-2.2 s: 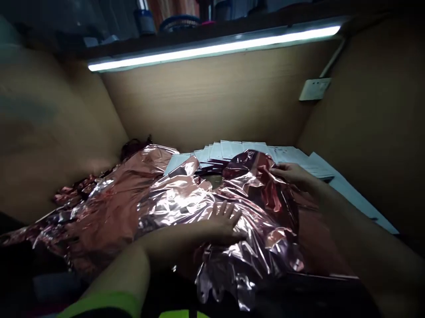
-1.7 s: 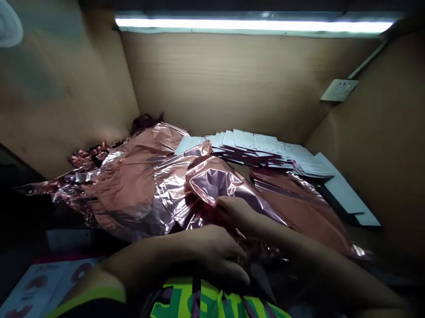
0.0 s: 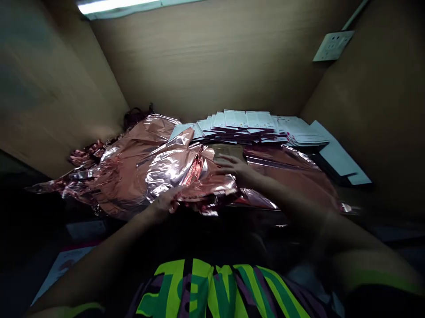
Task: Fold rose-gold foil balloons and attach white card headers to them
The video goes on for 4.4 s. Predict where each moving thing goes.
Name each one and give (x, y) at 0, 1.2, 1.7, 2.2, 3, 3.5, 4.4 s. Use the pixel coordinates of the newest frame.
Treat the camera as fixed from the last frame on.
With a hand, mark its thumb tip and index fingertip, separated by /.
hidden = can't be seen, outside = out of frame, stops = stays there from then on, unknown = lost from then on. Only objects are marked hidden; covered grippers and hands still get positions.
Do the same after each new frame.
rose-gold foil balloon: (189, 177) (253, 110) (238, 127) (242, 175) (227, 190) (224, 192) (220, 180)
left hand: (180, 200)/(187, 188) (217, 83)/(218, 84) (205, 138)/(208, 140) (203, 172)/(217, 161) (200, 211)/(205, 188) (192, 201)/(196, 184) (195, 200)/(205, 182)

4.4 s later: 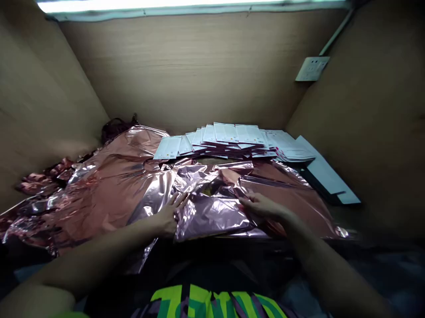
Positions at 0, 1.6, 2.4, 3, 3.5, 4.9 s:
rose-gold foil balloon: (212, 205) (206, 201) (214, 204) (227, 210) (234, 208) (241, 215)
left hand: (185, 229)/(196, 206) (211, 161)/(205, 164) (208, 198)/(211, 183) (191, 219)/(191, 224) (216, 241)/(224, 207) (229, 227)/(229, 195)
right hand: (239, 198)/(244, 210) (204, 206)/(208, 190) (225, 214)/(228, 195) (268, 228)/(266, 233) (258, 218)/(266, 227) (257, 212)/(260, 210)

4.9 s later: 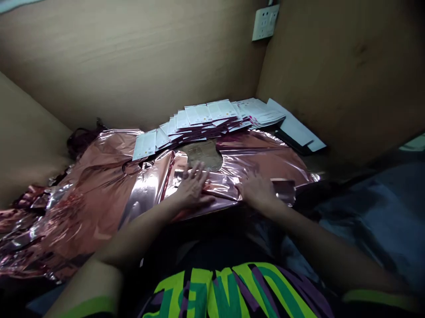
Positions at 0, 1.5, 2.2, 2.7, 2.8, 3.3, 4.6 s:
rose-gold foil balloon: (226, 188) (207, 217) (216, 187) (211, 193) (209, 207) (272, 144) (284, 131)
left hand: (216, 202)/(212, 174) (204, 244)/(200, 216) (206, 183)/(204, 186) (200, 200)/(196, 209) (205, 210)/(197, 218) (267, 138)/(249, 140) (260, 108)/(248, 97)
right hand: (239, 182)/(243, 179) (219, 214)/(204, 205) (221, 186)/(225, 170) (205, 203)/(201, 186) (207, 211)/(200, 194) (278, 138)/(264, 136) (294, 126)/(288, 129)

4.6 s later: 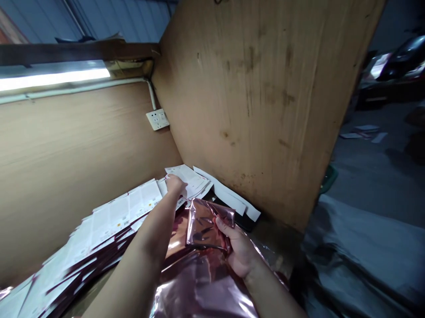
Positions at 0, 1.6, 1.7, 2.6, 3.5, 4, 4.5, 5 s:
white card packaging sleeve: (188, 181) hidden hidden hidden outside outside outside outside

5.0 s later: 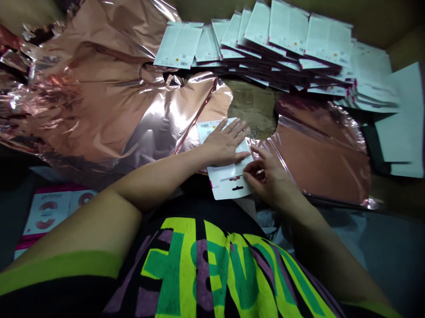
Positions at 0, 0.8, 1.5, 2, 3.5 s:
white card packaging sleeve: (226, 160) (226, 160) (229, 158) (224, 143) hidden
rose-gold foil balloon: (113, 102) (113, 102) (113, 102) (113, 102) (151, 120)
left hand: (249, 153)/(248, 130) (247, 153)/(249, 130) (249, 157)/(255, 134) (213, 172)/(209, 173) (65, 104)/(63, 96)
right hand: (248, 175)/(251, 147) (245, 171)/(242, 154) (250, 195)/(248, 183) (240, 172)/(240, 173) (204, 63)/(198, 47)

